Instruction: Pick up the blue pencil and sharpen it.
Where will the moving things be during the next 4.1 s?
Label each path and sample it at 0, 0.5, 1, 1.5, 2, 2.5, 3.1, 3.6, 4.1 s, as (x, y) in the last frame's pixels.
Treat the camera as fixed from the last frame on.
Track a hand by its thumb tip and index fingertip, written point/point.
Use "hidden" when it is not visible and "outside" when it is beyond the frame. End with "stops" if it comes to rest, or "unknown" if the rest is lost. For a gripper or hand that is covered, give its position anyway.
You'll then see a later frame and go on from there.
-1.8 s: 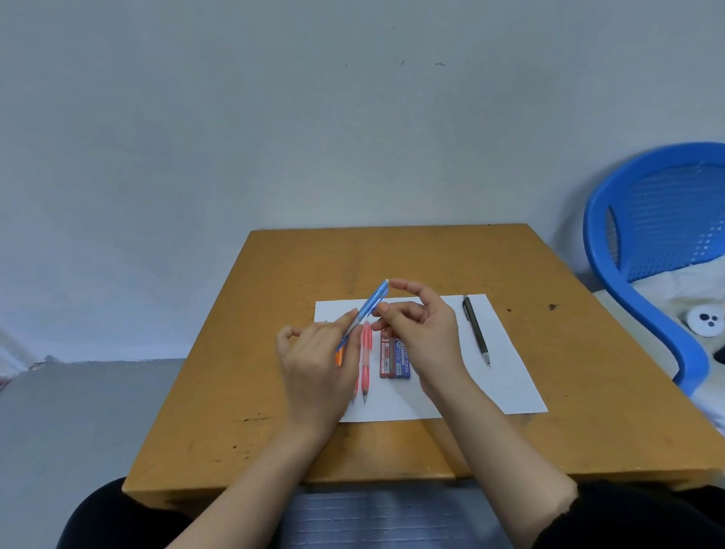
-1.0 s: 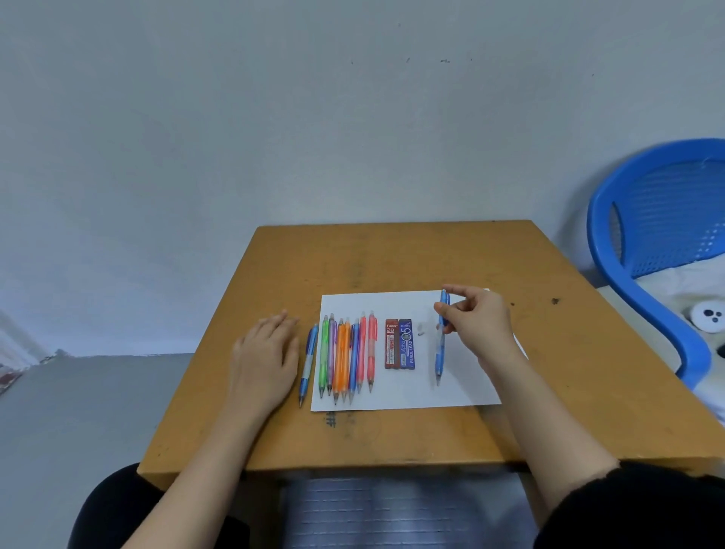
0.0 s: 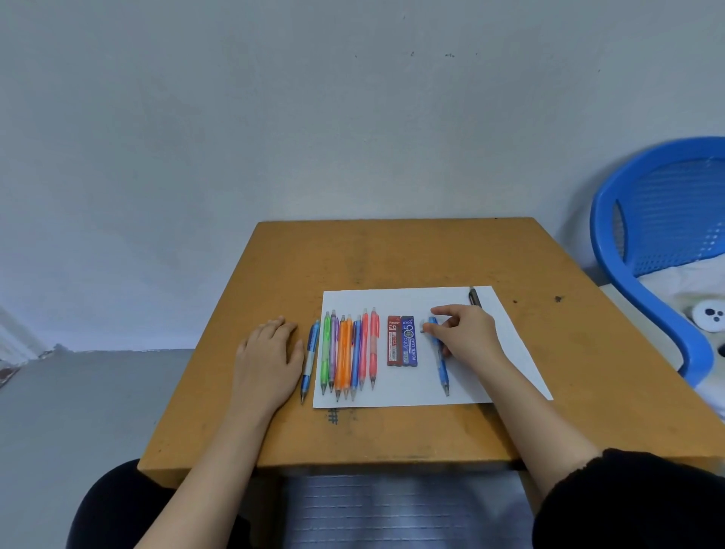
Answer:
light blue mechanical pencil: (439, 357) (454, 365) stops
red pencil lead case: (394, 341) (394, 341) (390, 340) (391, 330) (395, 323) (399, 322) (428, 323) (403, 325) (407, 332)
left hand: (301, 336)/(292, 317) (302, 336)/(293, 317) (302, 335)/(293, 315) (299, 334)/(291, 314) (355, 337)/(348, 312) (388, 340)/(383, 313) (409, 341)/(413, 320) (390, 338)/(386, 313) (393, 345)/(390, 322)
right hand: (425, 318)/(431, 305) (406, 305)/(406, 290) (377, 359)/(392, 318) (375, 334)/(389, 306) (390, 314)/(393, 300) (403, 311)/(408, 293) (432, 316)/(409, 310) (434, 307)/(427, 290) (441, 296)/(427, 290)

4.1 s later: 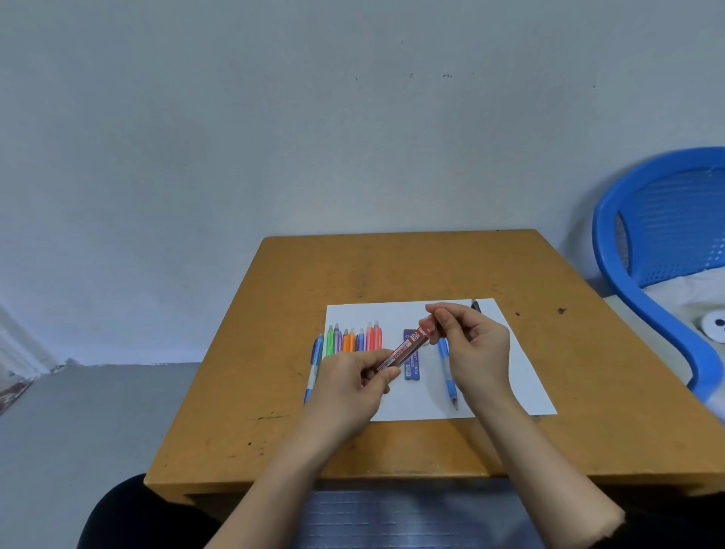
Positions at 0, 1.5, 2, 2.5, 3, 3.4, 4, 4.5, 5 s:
red pencil lead case: (407, 346) (394, 323) (397, 317) (399, 314) (402, 314) (405, 316) (408, 319) (421, 314) (426, 311)
thin pencil lead: hidden hidden hidden hidden hidden hidden (386, 335) (364, 344) hidden
left hand: (394, 359)/(391, 336) (332, 316)/(375, 327) (336, 318)/(380, 329) (343, 318)/(386, 326) (347, 319)/(391, 327) (371, 330)/(388, 328) (377, 343)/(381, 342) (360, 343)/(360, 341) (336, 358)/(335, 349)
right hand: (440, 310)/(427, 305) (429, 307)/(395, 296) (430, 301)/(405, 296) (437, 297)/(407, 287) (439, 299)/(415, 292) (446, 300)/(420, 296) (453, 307)/(424, 301) (447, 311)/(438, 304) (424, 319)/(411, 294)

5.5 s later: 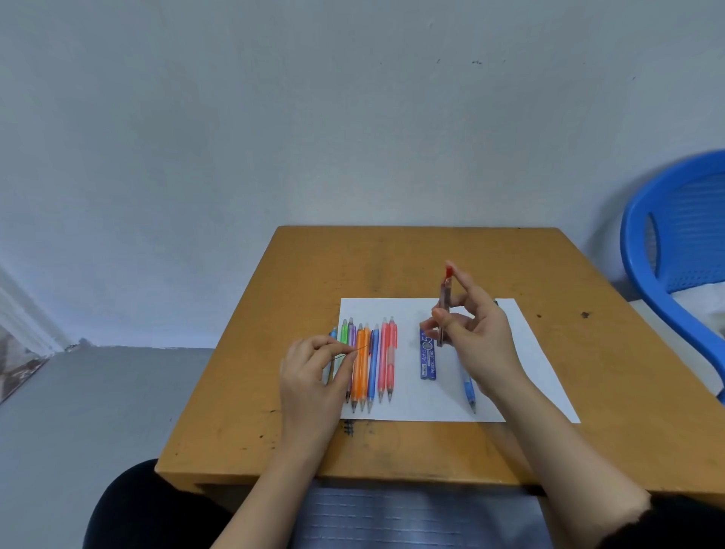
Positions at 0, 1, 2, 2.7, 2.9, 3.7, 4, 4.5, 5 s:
light blue mechanical pencil: (467, 383) (467, 383) (467, 383) (467, 383) (467, 383) (467, 383) (467, 383) (497, 365) (465, 331)
red pencil lead case: (444, 307) (424, 406) (424, 409) (417, 345) (410, 345) (409, 354) stops
left hand: (354, 353)/(349, 346) (353, 352)/(347, 347) (351, 352)/(344, 346) (351, 355)/(344, 348) (350, 354)/(343, 346) (350, 355)/(345, 348) (360, 354)/(354, 349) (382, 330)/(375, 329) (381, 337)/(374, 333)
right hand: (435, 308)/(447, 260) (444, 307)/(420, 298) (417, 418)/(398, 380) (408, 342)/(405, 319) (392, 335)/(396, 320) (418, 327)/(414, 315) (460, 340)/(454, 321) (476, 343)/(465, 324) (435, 321)/(424, 302)

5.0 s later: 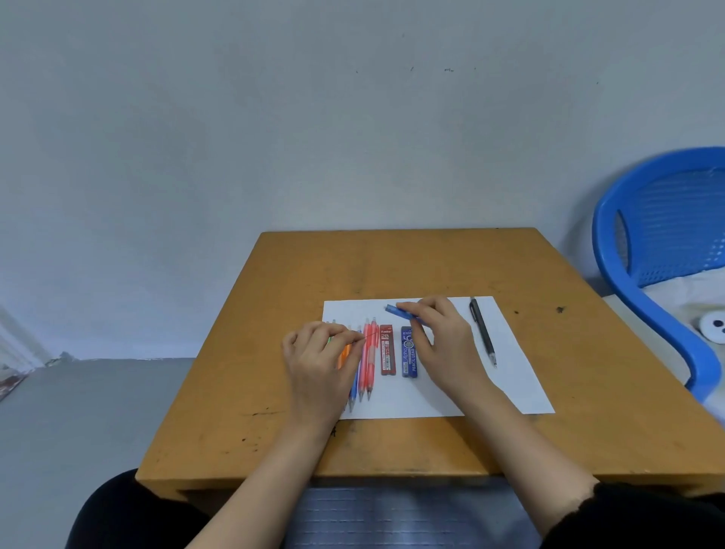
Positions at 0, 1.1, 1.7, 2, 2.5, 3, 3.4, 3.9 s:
light blue mechanical pencil: (417, 318) (416, 315) (419, 316) (418, 316) (418, 316) (422, 318) (420, 322) (402, 315)
left hand: (361, 336)/(355, 333) (359, 337)/(351, 331) (360, 336)/(355, 333) (362, 337)/(357, 334) (363, 336)/(343, 306) (361, 339)/(357, 321) (369, 341)/(371, 318) (386, 325)/(381, 311)
right hand: (414, 319)/(403, 301) (400, 333)/(398, 320) (397, 334)/(395, 320) (396, 336)/(397, 321) (404, 329)/(400, 316) (411, 329)/(404, 314) (413, 331)/(401, 316) (415, 327)/(398, 308)

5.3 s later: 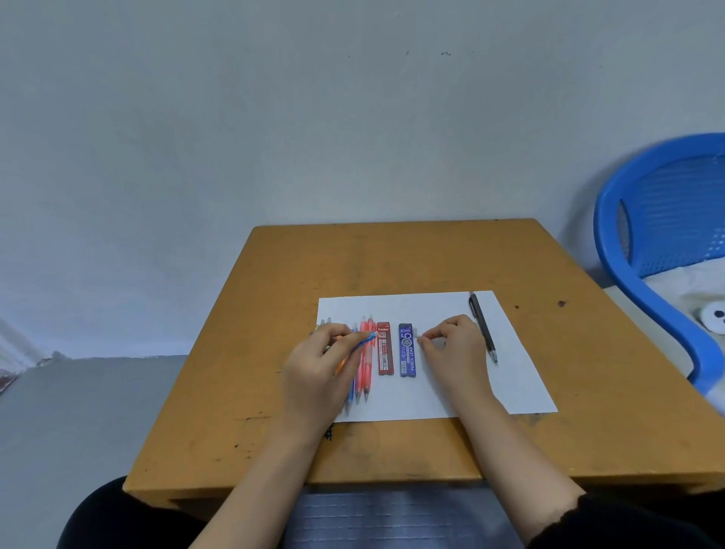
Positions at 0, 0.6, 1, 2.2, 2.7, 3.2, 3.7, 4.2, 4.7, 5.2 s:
light blue mechanical pencil: (353, 345) (357, 347) (355, 348) (345, 355) (342, 350) (340, 352) (339, 353) (344, 351) (345, 353) (350, 356)
small white pencil eraser: (419, 338) (417, 335) (392, 337) (386, 346) hidden hidden hidden hidden hidden hidden
small clear pencil cap: (416, 332) hidden hidden hidden hidden (412, 332) (417, 326) (387, 342) (386, 345) (385, 348)
left hand: (361, 343)/(360, 331) (367, 347)/(364, 334) (366, 347)/(366, 334) (369, 349)/(376, 337) (367, 351)/(367, 338) (367, 349)/(367, 338) (368, 349)/(366, 339) (368, 349)/(370, 340) (372, 351)/(374, 341) (369, 351)/(377, 342)
right hand: (424, 332)/(425, 336) (425, 326)/(421, 329) (404, 330)/(397, 330) (399, 338)/(393, 340) (430, 328)/(414, 313) (419, 331)/(408, 324) (428, 324)/(415, 323) (395, 346)/(390, 335) (392, 345)/(389, 335) (389, 352)/(387, 341)

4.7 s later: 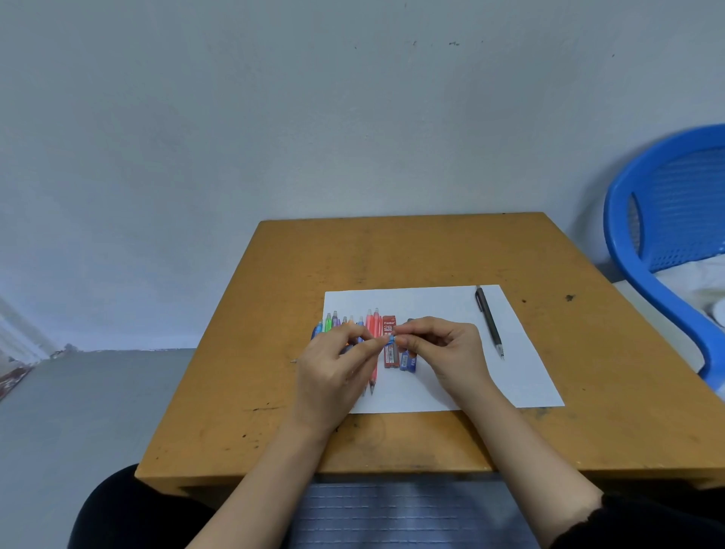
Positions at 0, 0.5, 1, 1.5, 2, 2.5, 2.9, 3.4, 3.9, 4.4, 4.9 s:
light blue mechanical pencil: (351, 345) (356, 348) (377, 349) (412, 325) (452, 327) (454, 336) (456, 339) (457, 341) (458, 340) (450, 329) (444, 320)
left hand: (378, 344)/(380, 334) (375, 344)/(383, 334) (378, 347)/(373, 336) (381, 347)/(384, 338) (362, 338)/(410, 364) (359, 329)/(425, 377) (363, 331)/(428, 377) (360, 331)/(428, 379) (362, 332)/(429, 380) (357, 336)/(422, 375) (324, 302)/(353, 309)
right hand: (398, 337)/(395, 327) (395, 345)/(394, 334) (388, 352)/(385, 333) (445, 296)/(432, 296) (483, 288)/(467, 306) (479, 296)/(476, 326) (478, 302)/(478, 329) (482, 303)/(479, 331) (482, 303)/(479, 330) (471, 297)/(462, 302) (438, 284)/(427, 283)

